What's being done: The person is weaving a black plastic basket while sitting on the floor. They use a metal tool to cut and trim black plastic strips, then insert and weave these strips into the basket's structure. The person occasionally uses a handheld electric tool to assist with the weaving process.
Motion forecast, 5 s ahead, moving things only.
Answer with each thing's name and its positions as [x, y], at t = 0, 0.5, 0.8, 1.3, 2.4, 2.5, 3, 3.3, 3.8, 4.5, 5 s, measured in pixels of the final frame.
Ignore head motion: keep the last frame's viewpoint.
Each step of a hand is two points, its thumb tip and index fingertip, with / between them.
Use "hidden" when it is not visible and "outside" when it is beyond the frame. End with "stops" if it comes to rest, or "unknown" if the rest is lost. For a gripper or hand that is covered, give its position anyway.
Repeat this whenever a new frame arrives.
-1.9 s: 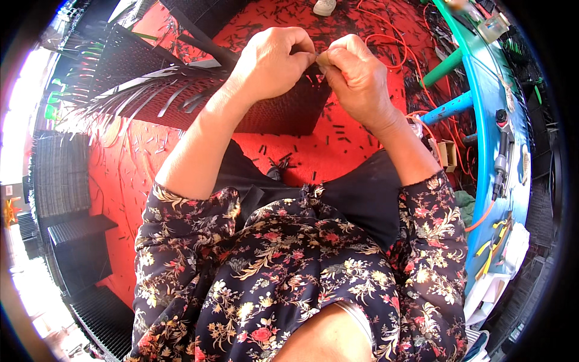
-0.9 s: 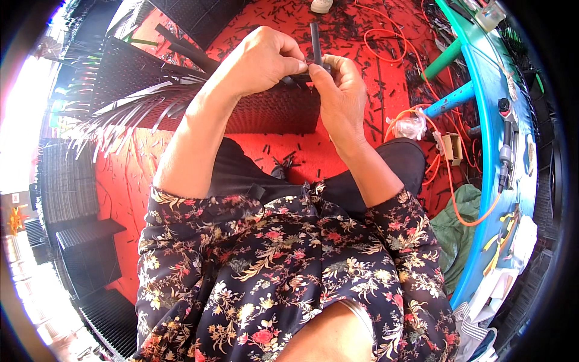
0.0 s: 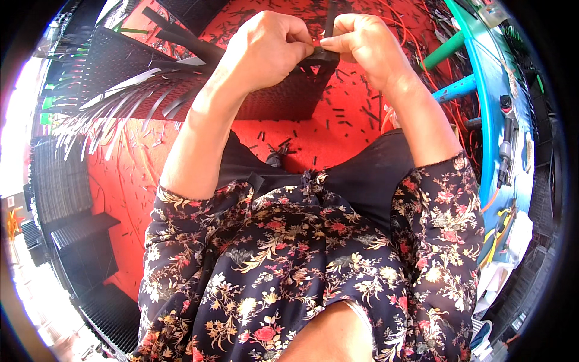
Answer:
black woven plastic basket: [199, 83] [202, 84] [203, 86] [202, 97] [200, 106] [192, 122] [197, 135] [193, 134] [197, 134] [212, 155] [207, 159]
left hand: [301, 48]/[303, 47] [306, 56]/[310, 54] [309, 76]/[307, 69] [306, 90]/[304, 83] [302, 99]/[304, 89] [292, 119]/[294, 105] [284, 138]/[286, 134] [285, 136]/[285, 132] [283, 146]/[285, 141] [268, 208]/[272, 202] [273, 215]/[275, 215]
right hand: [322, 43]/[331, 47] [322, 46]/[323, 46] [322, 46]/[323, 53] [333, 59]/[324, 67] [345, 77]/[327, 74] [327, 81]/[311, 90] [317, 101]/[313, 109] [324, 110]/[322, 108] [327, 110]/[331, 115] [307, 200]/[311, 182] [306, 213]/[318, 192]

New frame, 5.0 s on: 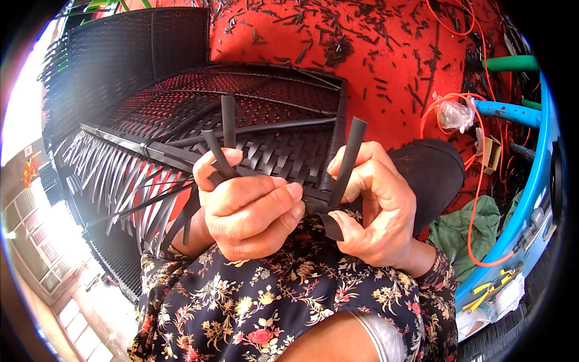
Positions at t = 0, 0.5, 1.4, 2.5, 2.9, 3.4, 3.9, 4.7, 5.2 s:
black woven plastic basket: [226, 127] [227, 124] [242, 126] [243, 116] [242, 112] [226, 109] [207, 109] [220, 90] [221, 38]
left hand: [291, 205]/[293, 211] [302, 215]/[306, 218] [293, 205]/[288, 215] [290, 183]/[296, 186] [288, 183]/[294, 186] [294, 177]/[299, 177] [322, 146]/[325, 140] [339, 101]/[361, 96] [351, 33]/[372, 26]
right hand: [328, 213]/[348, 198] [329, 214]/[347, 198] [330, 172]/[331, 170] [321, 156]/[329, 146] [325, 154]/[329, 148] [357, 137]/[368, 134] [350, 128]/[366, 123] [365, 70]/[370, 78] [408, 87]/[403, 80]

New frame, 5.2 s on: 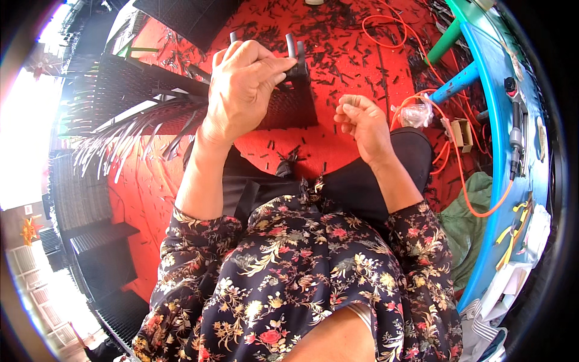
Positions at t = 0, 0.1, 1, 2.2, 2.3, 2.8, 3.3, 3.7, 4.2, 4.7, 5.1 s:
black woven plastic basket: [194, 101] [192, 98] [187, 87] [177, 99] [176, 100] [173, 103] [174, 103] [176, 101] [182, 99] stops
left hand: [279, 76]/[290, 65] [275, 70]/[285, 59] [268, 58]/[277, 46] [280, 49]/[276, 43] [278, 50]/[276, 44] [273, 57]/[271, 47] [276, 54]/[275, 45] [276, 50]/[277, 44] [279, 45]/[279, 41] [280, 47]/[281, 42] [282, 44]/[281, 34]
right hand: [345, 104]/[340, 100] [339, 105]/[333, 99] [309, 79]/[307, 60] [295, 47]/[287, 35] [293, 46]/[286, 35] [294, 51]/[290, 43] [296, 51]/[290, 43] [297, 46]/[290, 39] [302, 42]/[295, 35] stops

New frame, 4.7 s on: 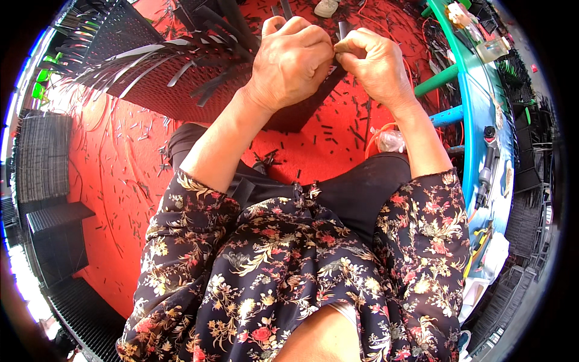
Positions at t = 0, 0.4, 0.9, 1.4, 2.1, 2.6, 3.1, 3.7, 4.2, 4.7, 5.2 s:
black woven plastic basket: [206, 74] [207, 74] [208, 74] [212, 72] [255, 84] [236, 86] [184, 59] [208, 63] [216, 115] [220, 124] [225, 128]
gray pneumatic staple gun: [489, 163] [489, 163] [489, 163] [489, 163] [489, 163] [485, 135] [491, 151] [462, 63] [339, 64] [278, 46] [278, 60]
left hand: [321, 59]/[326, 56] [322, 57]/[326, 48] [322, 52]/[325, 50] [323, 48]/[323, 48] [266, 45]/[273, 42] [237, 51]/[242, 48] [277, 53]/[281, 50] [324, 64]/[329, 59] [324, 124]/[327, 117] [327, 135]/[324, 132] [328, 141]/[328, 134]
right hand: [341, 57]/[337, 48] [341, 57]/[338, 49] [340, 52]/[335, 43] [379, 67]/[373, 57] [475, 192]/[476, 187] [477, 143]/[481, 157] [485, 160]/[487, 166] [476, 145]/[473, 130] [449, 190]/[434, 141] [419, 187]/[394, 127] [416, 183]/[391, 127]

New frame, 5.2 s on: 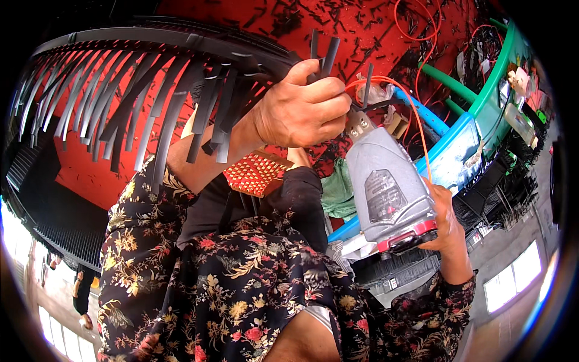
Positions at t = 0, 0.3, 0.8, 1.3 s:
black woven plastic basket: [185, 63] [186, 69] stops
gray pneumatic staple gun: [389, 184] [370, 187] [350, 180] [355, 172]
left hand: [327, 124]/[332, 116] [326, 125]/[332, 115] [326, 126]/[330, 115] [325, 112]/[333, 104]
right hand: [396, 231]/[411, 168] [395, 228]/[408, 165] [411, 216]/[406, 157] [408, 215]/[402, 157]

